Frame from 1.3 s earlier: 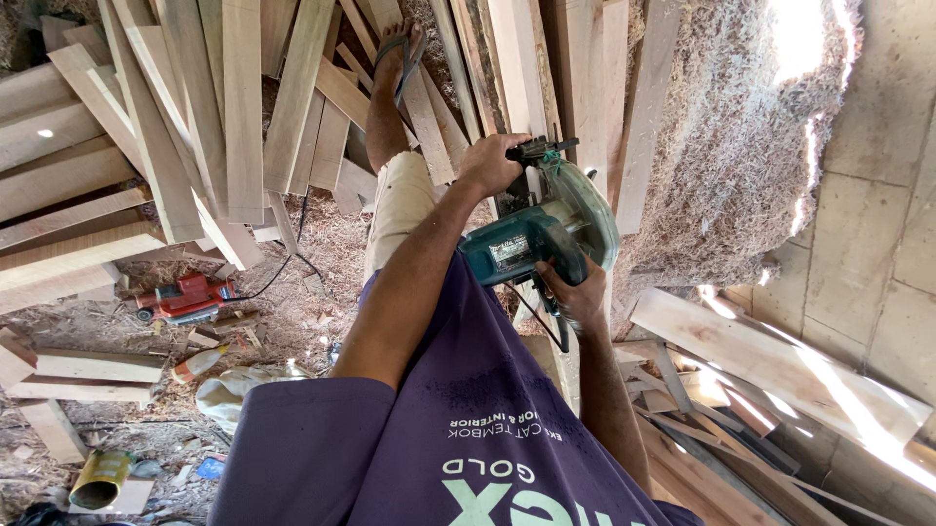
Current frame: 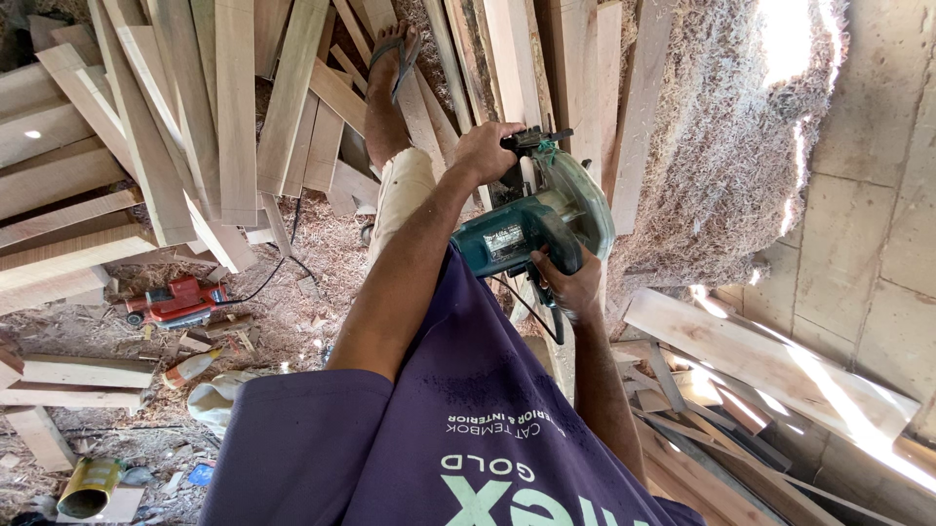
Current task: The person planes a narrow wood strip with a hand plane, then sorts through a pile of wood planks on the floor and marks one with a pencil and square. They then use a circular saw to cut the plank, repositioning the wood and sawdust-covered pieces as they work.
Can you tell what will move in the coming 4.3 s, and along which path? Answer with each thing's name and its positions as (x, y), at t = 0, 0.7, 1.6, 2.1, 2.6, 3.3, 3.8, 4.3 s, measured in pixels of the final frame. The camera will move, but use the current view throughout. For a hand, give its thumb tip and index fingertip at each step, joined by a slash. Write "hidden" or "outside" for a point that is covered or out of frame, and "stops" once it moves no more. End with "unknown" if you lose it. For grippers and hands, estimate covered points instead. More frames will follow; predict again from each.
teal circular saw: (535, 222) (529, 222) (539, 313) (540, 325) (535, 326) (525, 344) (509, 348) (503, 350)
long pale wood plank: (510, 58) (510, 58) (510, 58) (510, 58) (510, 58) outside (633, 200) (633, 200)
wide wood plank with notched ends: (581, 80) (581, 80) (581, 80) (581, 80) (581, 80) (581, 80) (581, 80) (529, 228)
left hand: (511, 159)/(525, 130) (504, 156)/(519, 126) (453, 246)/(460, 229) (287, 189)/(286, 185) (405, 15)/(390, 8) outside (575, 136)/(605, 100) (503, 192)/(531, 187)
right hand: (535, 253)/(542, 253) (525, 253)/(533, 251) (525, 348)/(533, 331) (516, 353)/(517, 345) (519, 361)/(521, 347) (502, 383)/(513, 359) (486, 396)/(495, 369) (472, 392)/(486, 363)

